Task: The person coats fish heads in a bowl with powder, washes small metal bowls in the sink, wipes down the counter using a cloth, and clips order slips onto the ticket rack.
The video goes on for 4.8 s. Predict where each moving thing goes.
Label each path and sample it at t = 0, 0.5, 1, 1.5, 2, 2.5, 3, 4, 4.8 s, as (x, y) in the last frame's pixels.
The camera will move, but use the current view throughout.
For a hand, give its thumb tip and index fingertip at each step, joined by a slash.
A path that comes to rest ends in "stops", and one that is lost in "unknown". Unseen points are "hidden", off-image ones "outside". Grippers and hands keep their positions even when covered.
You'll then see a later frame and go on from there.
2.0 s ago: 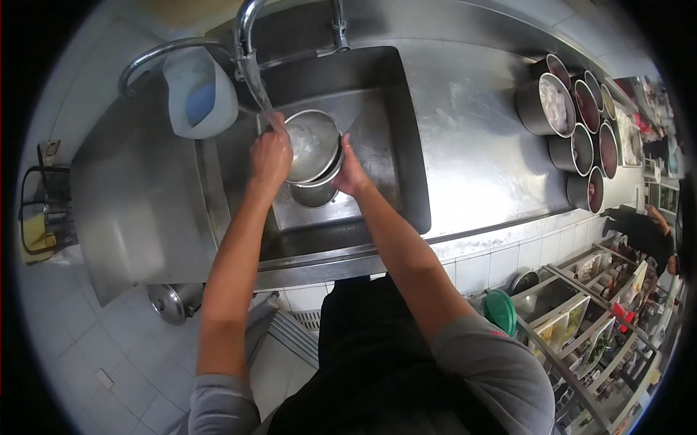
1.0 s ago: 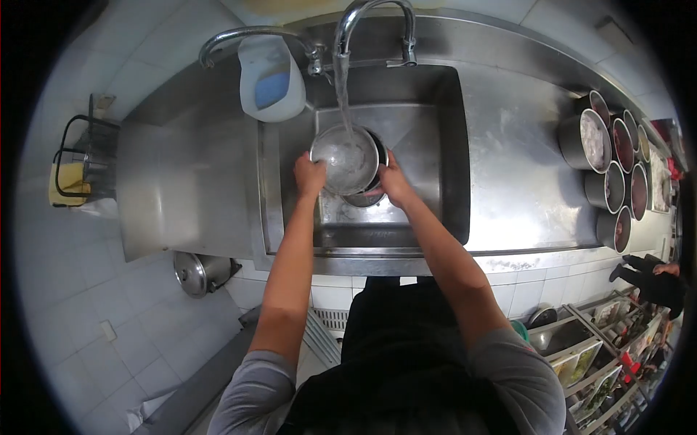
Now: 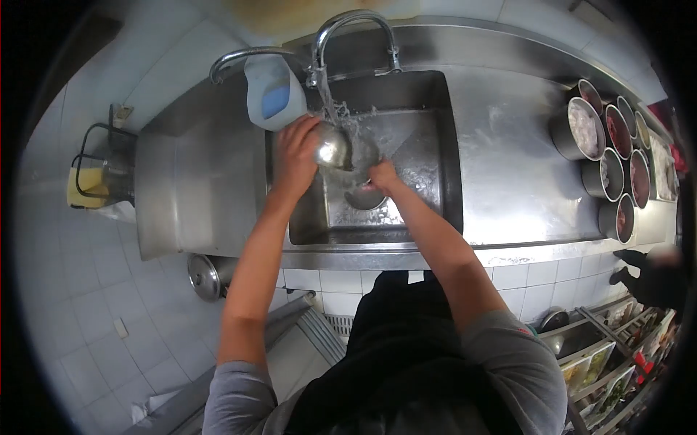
small steel bowl: (331, 147) (295, 200) (356, 195) (389, 194) (361, 205) (281, 214) (287, 218) (370, 162) (377, 145)
wider steel bowl: (358, 158) (337, 158) (501, 176) (584, 177) (374, 182) (287, 224) (292, 229) (373, 170) (364, 168)
small steel bowl: (365, 195) (365, 195) (365, 195) (364, 192) (364, 190) (363, 189) (346, 172) (368, 153) (358, 161)
left hand: (311, 143)/(320, 132) (276, 204)/(277, 196) (334, 190)/(332, 190) (359, 201)/(366, 174) (333, 188)/(329, 174) (257, 231)/(258, 205) (259, 229)/(263, 209) (352, 126)/(365, 115) (336, 136)/(340, 132)
right hand: (363, 169)/(368, 157) (363, 155)/(366, 144) (529, 191)/(525, 176) (602, 178)/(610, 161) (398, 199)/(398, 175) (373, 194)/(382, 187) (368, 168)/(364, 156) (399, 157)/(382, 158) (398, 157)/(371, 154)

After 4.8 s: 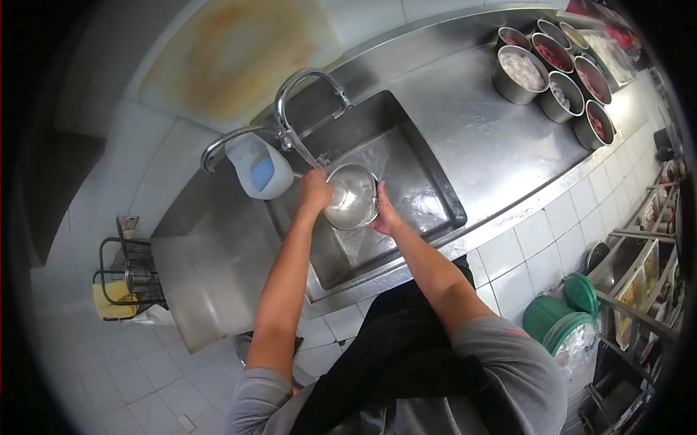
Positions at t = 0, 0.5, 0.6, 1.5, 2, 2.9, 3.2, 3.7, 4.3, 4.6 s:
wider steel bowl: (358, 200) (365, 157) (368, 157) (388, 182) (552, 166) hidden hidden hidden hidden hidden
small steel bowl: (351, 196) (354, 186) (363, 179) hidden hidden (616, 277) (670, 220) hidden hidden hidden
left hand: (323, 182)/(326, 178) (328, 183)/(329, 171) (341, 171)/(335, 160) (311, 181)/(311, 176) (532, 129)/(525, 138) (635, 139)/(630, 133) (661, 156)/(658, 149) (655, 136)/(652, 133) unknown
right hand: (383, 178)/(361, 186) (381, 166)/(383, 147) (391, 171)/(389, 137) (456, 177)/(443, 165) (568, 188)/(575, 153) (610, 285)/(607, 283) (665, 228)/(662, 224) unknown

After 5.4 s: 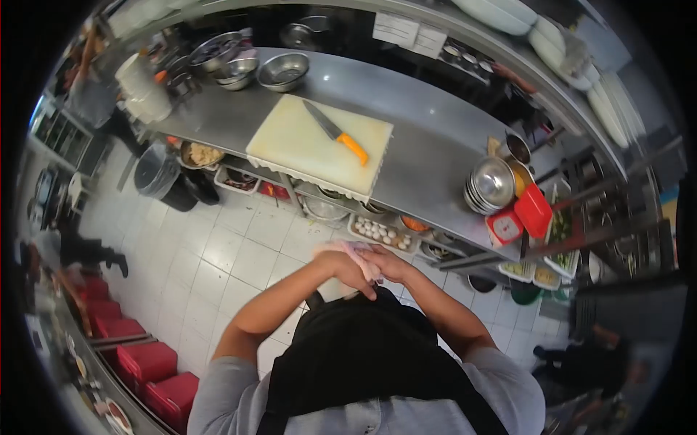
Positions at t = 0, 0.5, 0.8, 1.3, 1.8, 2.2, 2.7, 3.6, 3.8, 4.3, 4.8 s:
pink cloth: (354, 259) (439, 203) (435, 193) (416, 139) (422, 196) (412, 165) stops
left hand: (376, 286)/(383, 276) (275, 237)/(279, 235) (283, 301)/(278, 301) (256, 280)/(254, 284) (244, 258)/(242, 261) (232, 229)/(233, 231) (234, 276)/(231, 275) (247, 288)/(248, 283) (254, 287)/(254, 283) (226, 264)/(224, 263) (243, 234)/(240, 243)
right hand: (359, 252)/(352, 249) (432, 213)/(443, 204) (413, 188)/(426, 177) (406, 134)/(405, 125) (417, 187)/(419, 176) (433, 81)/(442, 81) (380, 308)/(398, 298) (412, 290)/(408, 283) (393, 297)/(391, 292) (340, 349)/(341, 349) (306, 358)/(304, 356)

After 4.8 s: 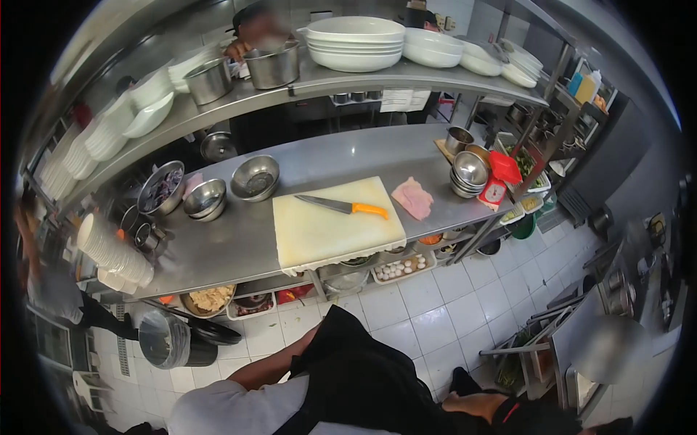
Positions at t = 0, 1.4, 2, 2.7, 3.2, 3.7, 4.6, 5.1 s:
white paper order slip: (417, 100) (417, 100) (417, 100) (427, 105) (415, 109) (406, 106) (399, 95) (399, 95)
white paper order slip: (395, 100) (395, 100) (395, 100) (391, 102) (388, 101) (385, 101) (376, 98) (376, 98)
left hand: (335, 336)/(334, 346) (344, 309)/(346, 317) (364, 128)/(355, 130) (380, 90)/(380, 96) (383, 87)/(384, 96) (384, 87)/(383, 95) (339, 383)/(337, 383) (329, 335)/(327, 337)
right hand: (435, 392)/(431, 392) (340, 335)/(333, 316) (424, 99)/(423, 95) (433, 90)/(427, 93) (421, 98)/(417, 102) (415, 89)/(410, 93) (437, 229)/(433, 229) (406, 209)/(405, 197)

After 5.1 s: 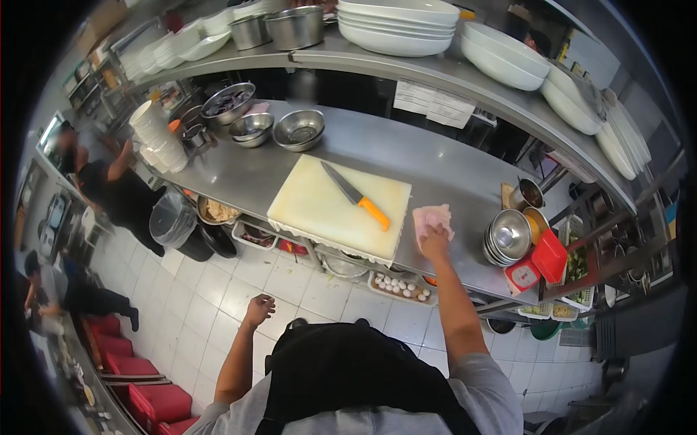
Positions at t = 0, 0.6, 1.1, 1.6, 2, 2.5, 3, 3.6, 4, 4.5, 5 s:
left hand: (272, 297)/(273, 298) (264, 367)/(261, 376) (243, 383)/(247, 389) (262, 402)/(259, 398) (222, 348)/(224, 349) (259, 363)/(258, 361) (240, 355)/(241, 357) (258, 364)/(255, 365) (252, 353)/(252, 356) (286, 362)/(286, 366) (292, 368)/(288, 369)
right hand: (423, 234)/(430, 221) (370, 305)/(371, 299) (329, 333)/(333, 332) (340, 320)/(342, 320) (380, 360)/(384, 364) (372, 367)/(376, 371) (376, 363)/(378, 369) (370, 362)/(372, 365) (396, 358)/(397, 360) (488, 225)/(495, 221) (418, 119)/(413, 108)

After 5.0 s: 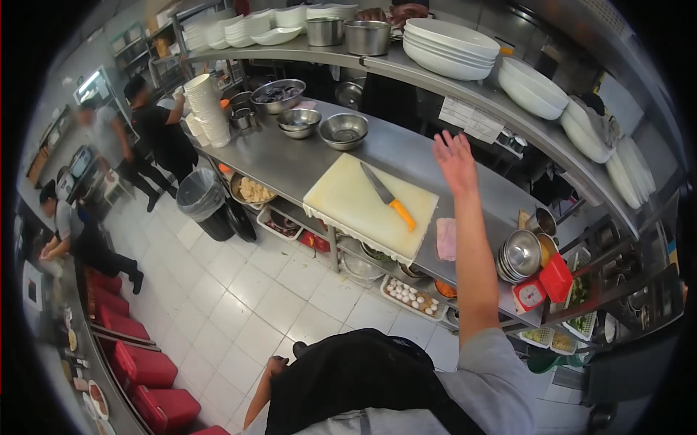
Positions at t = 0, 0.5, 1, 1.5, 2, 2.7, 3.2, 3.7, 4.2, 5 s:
left hand: (290, 359)/(286, 360) (275, 369)/(274, 375) (266, 359)/(268, 368) (267, 359)/(268, 369) (272, 367)/(270, 373) unknown
right hand: (461, 139)/(457, 129) (468, 137)/(459, 126) (479, 131)/(468, 125) (491, 134)/(476, 126) (487, 135)/(485, 127) (495, 123)/(488, 120) (492, 173)/(488, 170) (447, 253)/(444, 253) (434, 252)/(433, 250) (393, 212)/(392, 213)

